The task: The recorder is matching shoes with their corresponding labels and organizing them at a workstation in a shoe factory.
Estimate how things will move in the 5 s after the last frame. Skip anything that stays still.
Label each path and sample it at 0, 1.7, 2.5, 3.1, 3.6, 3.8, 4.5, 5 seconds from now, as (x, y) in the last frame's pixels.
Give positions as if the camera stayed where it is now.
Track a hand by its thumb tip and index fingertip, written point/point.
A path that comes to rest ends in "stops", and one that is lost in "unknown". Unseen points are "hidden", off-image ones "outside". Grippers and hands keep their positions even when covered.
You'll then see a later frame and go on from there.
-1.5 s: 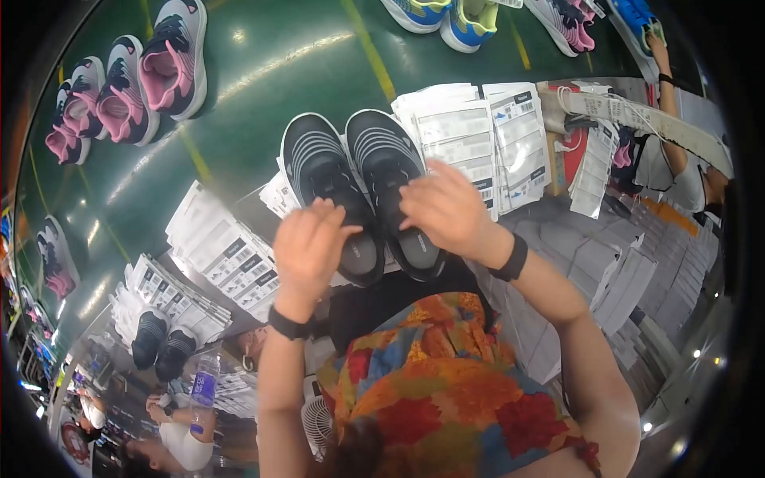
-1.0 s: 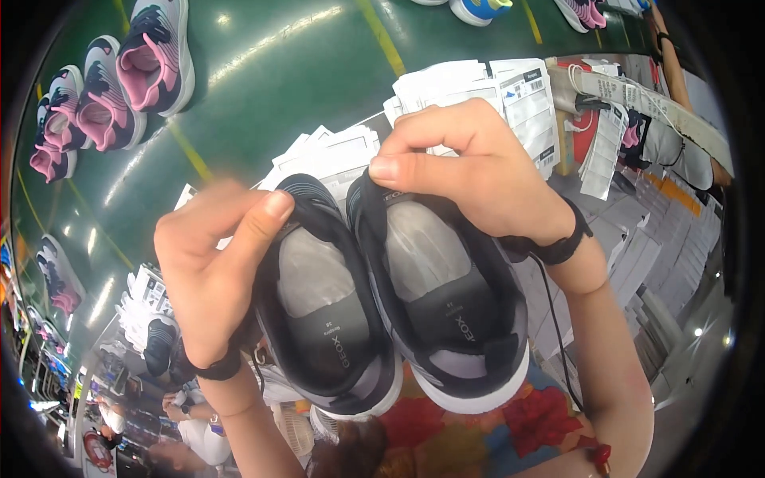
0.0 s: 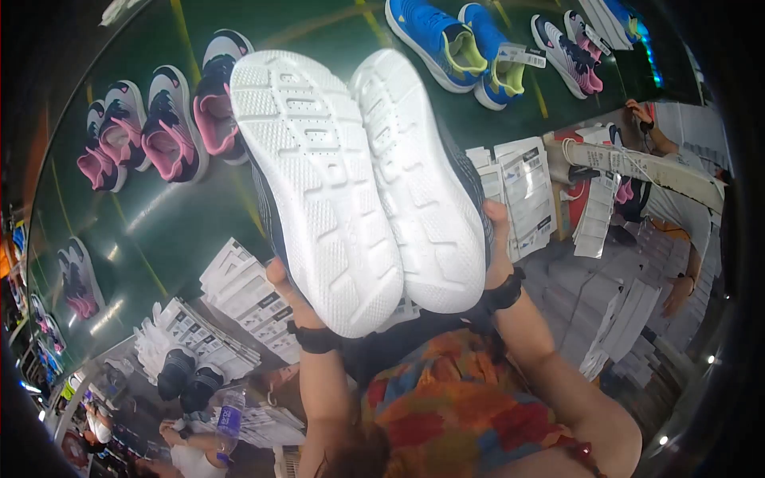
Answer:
black sneaker with grey stripes (left foot): (317, 197) (457, 110) stops
black sneaker with grey stripes (right foot): (421, 179) (556, 147) stops
bunch of mostly used label sheets: hidden (580, 210) (613, 210) (618, 197) (640, 188) stops
label sheet with size 39 stickers: hidden hidden hidden hidden (654, 212) (635, 186) (627, 189) (644, 203)
Respira shoe label strip: hidden hidden hidden hidden hidden (596, 208) (596, 208) (639, 262)
left hand: (263, 267)/(302, 215) (568, 211)/(562, 207) (609, 220)/(580, 208) (607, 192)/(600, 191) (608, 217)/(619, 194) (611, 174)/(601, 166) (606, 173)/(595, 169) (599, 178)/(588, 175)
right hand: (481, 200)/(435, 185) (588, 248)/(593, 243) (602, 286)/(613, 277) (601, 256)/(603, 243) (636, 219)/(643, 216) (621, 239)/(627, 237) (593, 229)/(603, 221) (636, 267)/(631, 275)

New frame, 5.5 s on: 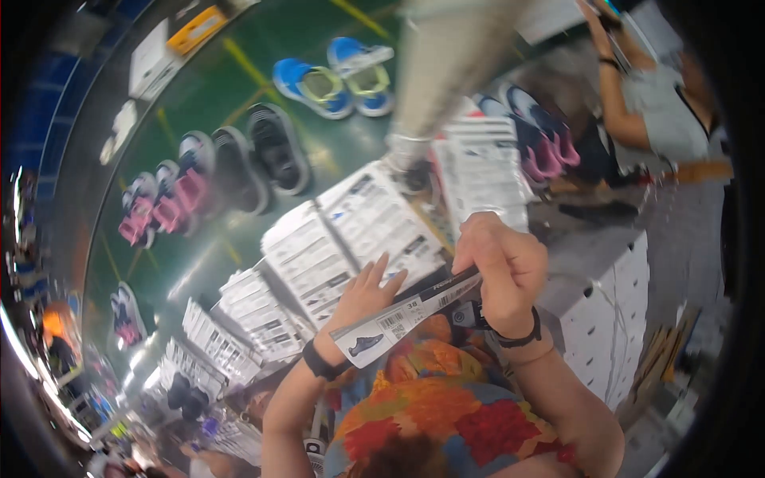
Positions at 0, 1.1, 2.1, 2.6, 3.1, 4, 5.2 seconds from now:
navy and pink sneaker (left foot): (179, 191) (179, 191) (194, 307) (184, 300) (186, 237) (229, 194) (229, 194)
navy and pink sneaker (right foot): (198, 173) (181, 171) (182, 278) (161, 276) (219, 213) (232, 169) (232, 169)
navy and pink sneaker (left foot): (137, 213) (118, 243) (126, 260) stops
navy and pink sneaker (right foot): (149, 201) (143, 237) (133, 253) stops
Respira shoe label strip: (404, 317) (352, 93) stops
left hand: (398, 307)/(402, 272) (163, 270)/(151, 263) (165, 258)/(168, 259) (152, 275)/(151, 273) (130, 236)/(124, 223) (206, 325)/(198, 315) (232, 346)/(213, 327)
right hand: (476, 233)/(463, 264) (198, 218)/(189, 196) (178, 237)/(190, 242) (162, 257)/(168, 255) (232, 201)/(221, 209) (210, 278)/(204, 271) (232, 328)/(227, 325)

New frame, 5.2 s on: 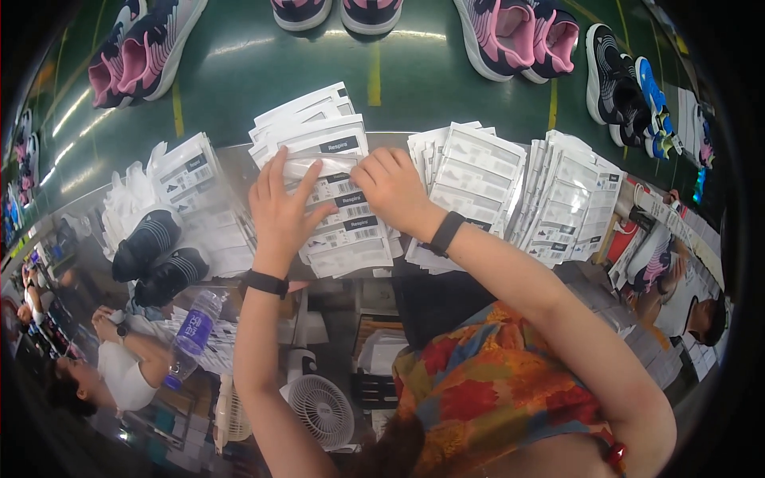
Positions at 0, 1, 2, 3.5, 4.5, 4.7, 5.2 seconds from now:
navy and pink sneaker (left foot): (493, 33) (493, 33) (543, 12) (607, 68) stops
navy and pink sneaker (right foot): (552, 42) (552, 42) (594, 41) (630, 77) stops
navy and pink sneaker (left foot): (301, 12) (301, 12) (301, 12) (417, 165) (389, 274) (404, 226) (381, 135)
navy and pink sneaker (right foot): (372, 14) (372, 14) (372, 14) (479, 185) (497, 294) (529, 266) (526, 158)
pair of navy and pink strap sneakers: hidden (698, 230) (662, 264) hidden hidden hidden hidden
Respira shoe label strip: (325, 167) (573, 69) (586, 20) hidden hidden hidden hidden
left hand: (329, 209)/(321, 164) (394, 40)/outside (558, 70)/(540, 16) (465, 215)/(482, 192) (559, 181)/(541, 172) (620, 212)/(604, 147) (388, 139)/(414, 97)
right hand: (363, 184)/(358, 174) (599, 48)/(600, 61) (620, 269)/(636, 264) (509, 246)/(525, 221) (602, 177)/(587, 193) (669, 229)/(651, 206) (603, 194)/(564, 160)

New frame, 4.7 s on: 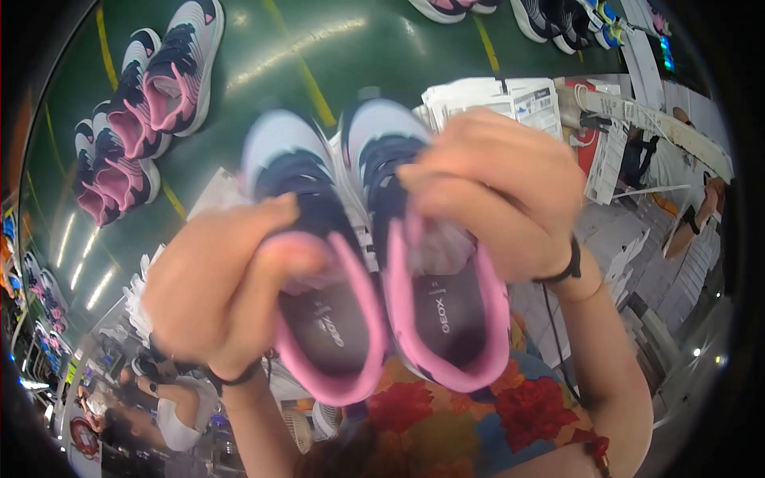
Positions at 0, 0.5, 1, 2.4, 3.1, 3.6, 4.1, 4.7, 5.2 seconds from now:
navy and pink sneaker (left foot): (313, 257) (281, 178) (268, 81) (327, 78) stops
navy and pink sneaker (right foot): (428, 245) (396, 129) (357, 38) (329, 81) stops
white Respira label sheet: (252, 258) (252, 258) (252, 258) (242, 322) (236, 312) (243, 305) (246, 303) (250, 300) (251, 298)
left hand: (315, 248)/(274, 204) (237, 228)/(255, 170) (270, 84)/(218, 69) (214, 290)/(226, 296) (212, 287)/(229, 289) (206, 290)/(216, 262) (212, 291)/(229, 283) (219, 285)/(230, 285) (217, 283)/(228, 283)
right hand: (457, 195)/(433, 174) (464, 144)/(405, 135) (386, 38)/(389, 12) (298, 234)/(287, 220) (294, 229)/(280, 223) (293, 233)/(280, 220) (285, 229)/(279, 221) (281, 240)/(278, 230) (278, 235)/(283, 225)

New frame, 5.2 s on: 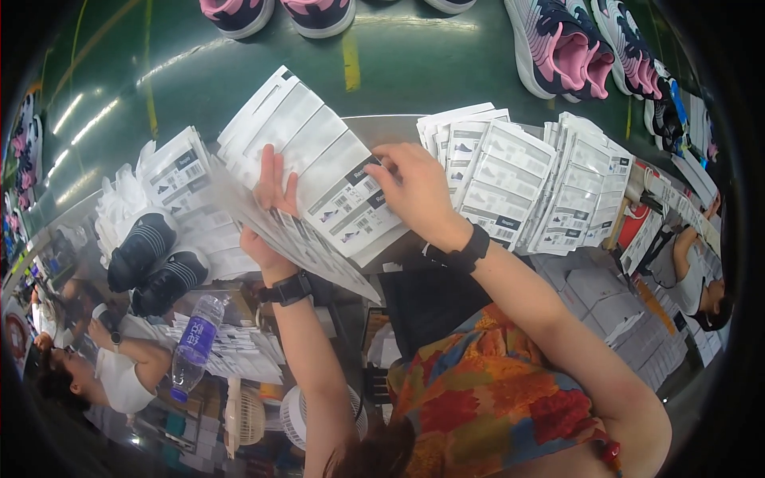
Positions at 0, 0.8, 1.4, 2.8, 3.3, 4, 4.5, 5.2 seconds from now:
Respira shoe label strip: (343, 191) (343, 191) (343, 191) (482, 256) (620, 395) (659, 432) (634, 430) (628, 421)
white Respira label sheet: (296, 237) (296, 235) (292, 234) (330, 175) (343, 178) stops
left hand: (249, 198)/(267, 205) (248, 197)/(267, 206) (248, 198)/(267, 204) (268, 200)/(255, 187) (579, 370)/(571, 354) (584, 426)/(566, 435) (581, 418)/(568, 430) (587, 416)/(576, 421)
right hand: (366, 173)/(376, 164) (382, 178)/(380, 156) (399, 189)/(386, 164) (533, 241)/(520, 228) (597, 357)/(604, 386) (594, 415)/(624, 396) (603, 402)/(623, 389) (616, 408)/(613, 399)

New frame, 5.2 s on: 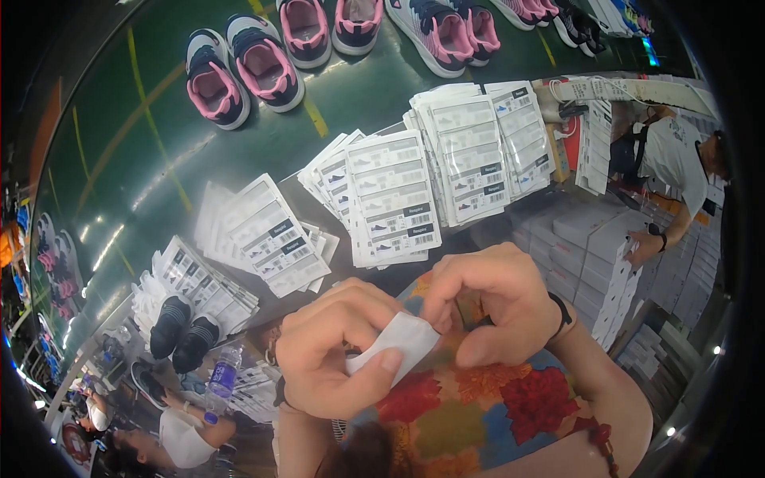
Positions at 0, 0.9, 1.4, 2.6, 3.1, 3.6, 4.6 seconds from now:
navy and pink sneaker (left foot): (305, 30) (305, 30) (305, 30) (305, 30) (306, 36) (252, 104) (268, 182)
navy and pink sneaker (right foot): (357, 24) (357, 24) (357, 24) outside (362, 16) (313, 68) (345, 145)
pair of navy and pink sneakers: (243, 72) (243, 72) (243, 72) (171, 119) (184, 108) stops
Respira shoe label strip: (397, 343) (424, 319) (416, 257) outside hidden hidden hidden
white Respira label sheet: (273, 234) (273, 234) (273, 234) (273, 234) (277, 236) (268, 253) hidden
left hand: (401, 348)/(379, 351) (426, 327)/(410, 329) (423, 201)/(445, 257) (187, 152)/(171, 151) (264, 255)/(242, 262) (225, 231)/(208, 236) (253, 79)/(253, 92)
right hand: (435, 337)/(431, 328) (461, 282)/(455, 272) (577, 220)/(489, 103) (384, 31)/outside (314, 83)/(324, 51) (288, 232)/(269, 203) (296, 63)/(305, 76)

